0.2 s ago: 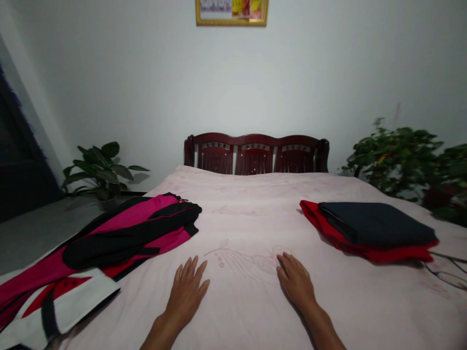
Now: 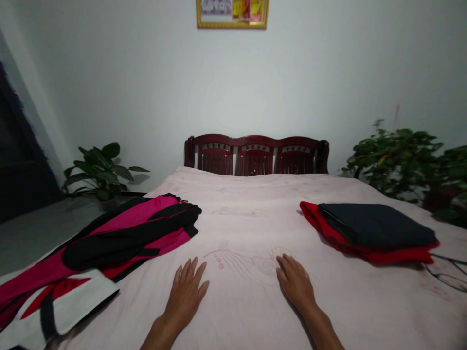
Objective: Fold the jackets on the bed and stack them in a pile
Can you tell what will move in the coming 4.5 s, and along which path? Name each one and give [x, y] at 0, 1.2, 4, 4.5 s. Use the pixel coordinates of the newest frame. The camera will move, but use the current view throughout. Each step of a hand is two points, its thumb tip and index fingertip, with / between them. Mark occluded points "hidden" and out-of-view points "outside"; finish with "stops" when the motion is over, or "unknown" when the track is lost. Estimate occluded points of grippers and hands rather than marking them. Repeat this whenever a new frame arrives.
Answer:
magenta and black jacket: [117, 241] [117, 241] [337, 265] [252, 246]
left hand: [204, 282]/[205, 264] [204, 279]/[206, 263] [289, 250]/[305, 255] [204, 218]/[201, 214]

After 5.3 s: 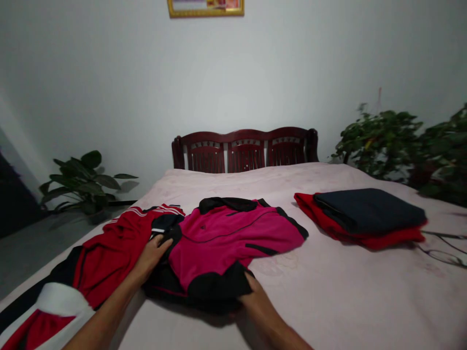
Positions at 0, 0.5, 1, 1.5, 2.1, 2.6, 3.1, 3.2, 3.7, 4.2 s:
magenta and black jacket: [230, 243] [227, 235] [225, 237] [233, 253] [237, 257] [236, 262] [235, 260] [233, 249] [232, 250] [228, 279]
left hand: [175, 239]/[173, 239] [157, 239]/[150, 241] [157, 243]/[157, 240] [148, 270]/[146, 261] [171, 288]/[173, 286] [184, 282]/[183, 275] [194, 279]/[196, 273] [181, 251]/[181, 246] [175, 266]/[177, 263] [161, 307]/[169, 301]
right hand: [230, 292]/[224, 284] [283, 201]/[281, 193] [288, 224]/[290, 225] [310, 241]/[311, 248] [321, 243]/[319, 237] [302, 250]/[298, 246] unknown

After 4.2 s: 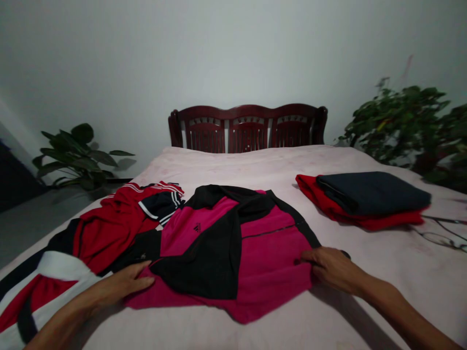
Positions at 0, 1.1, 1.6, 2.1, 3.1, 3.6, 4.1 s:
magenta and black jacket: [226, 253] [226, 237] [231, 240] [231, 240] [230, 237] [252, 259] [248, 257]
left hand: [161, 277]/[168, 271] [159, 252]/[162, 249] [153, 259]/[158, 257] [151, 261]/[155, 259] [160, 276]/[179, 267] [186, 298]/[201, 291] [195, 238]/[200, 240]
right hand: [316, 265]/[301, 264] [255, 202]/[249, 201] unknown

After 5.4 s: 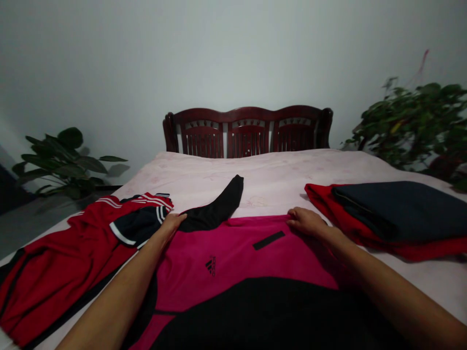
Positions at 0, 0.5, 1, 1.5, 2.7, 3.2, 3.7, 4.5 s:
magenta and black jacket: [244, 277] [253, 307] [247, 312] [254, 313] [261, 311] [264, 309] [251, 316] [256, 316]
right hand: [290, 220]/[290, 220] [323, 254]/[316, 257] [252, 263]/[250, 257] [310, 264]/[293, 250] [242, 220]/[248, 227] [292, 222]/[284, 215] [309, 229]/[307, 218] unknown

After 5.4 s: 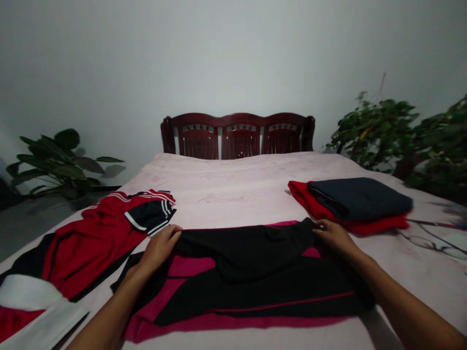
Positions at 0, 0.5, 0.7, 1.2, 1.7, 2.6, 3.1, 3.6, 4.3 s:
left hand: [181, 233]/[183, 235] [177, 243]/[179, 246] [177, 241]/[178, 245] [177, 240]/[177, 245] [180, 240]/[178, 247] [226, 268]/[226, 269] [211, 253]/[209, 237] [205, 259]/[204, 253] [192, 276]/[190, 281]

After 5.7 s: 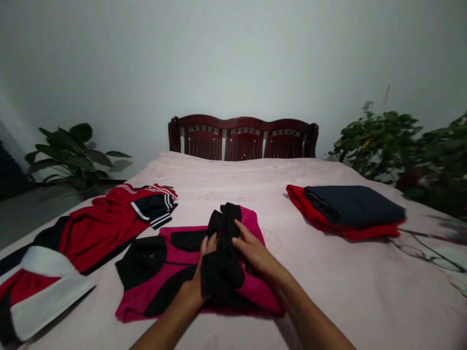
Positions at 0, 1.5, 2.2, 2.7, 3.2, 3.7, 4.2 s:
magenta and black jacket: [208, 264] [246, 268] [212, 269] [216, 266] [211, 266] stops
left hand: [231, 263]/[232, 247] [249, 249]/[245, 232] [205, 270]/[206, 246] [193, 270]/[195, 248] [180, 262]/[186, 244] [178, 259]/[185, 243] [179, 256]/[185, 242]
right hand: [231, 239]/[234, 220] [268, 224]/[262, 222] [212, 235]/[210, 222] [237, 229]/[245, 222] [238, 244]/[245, 232] stops

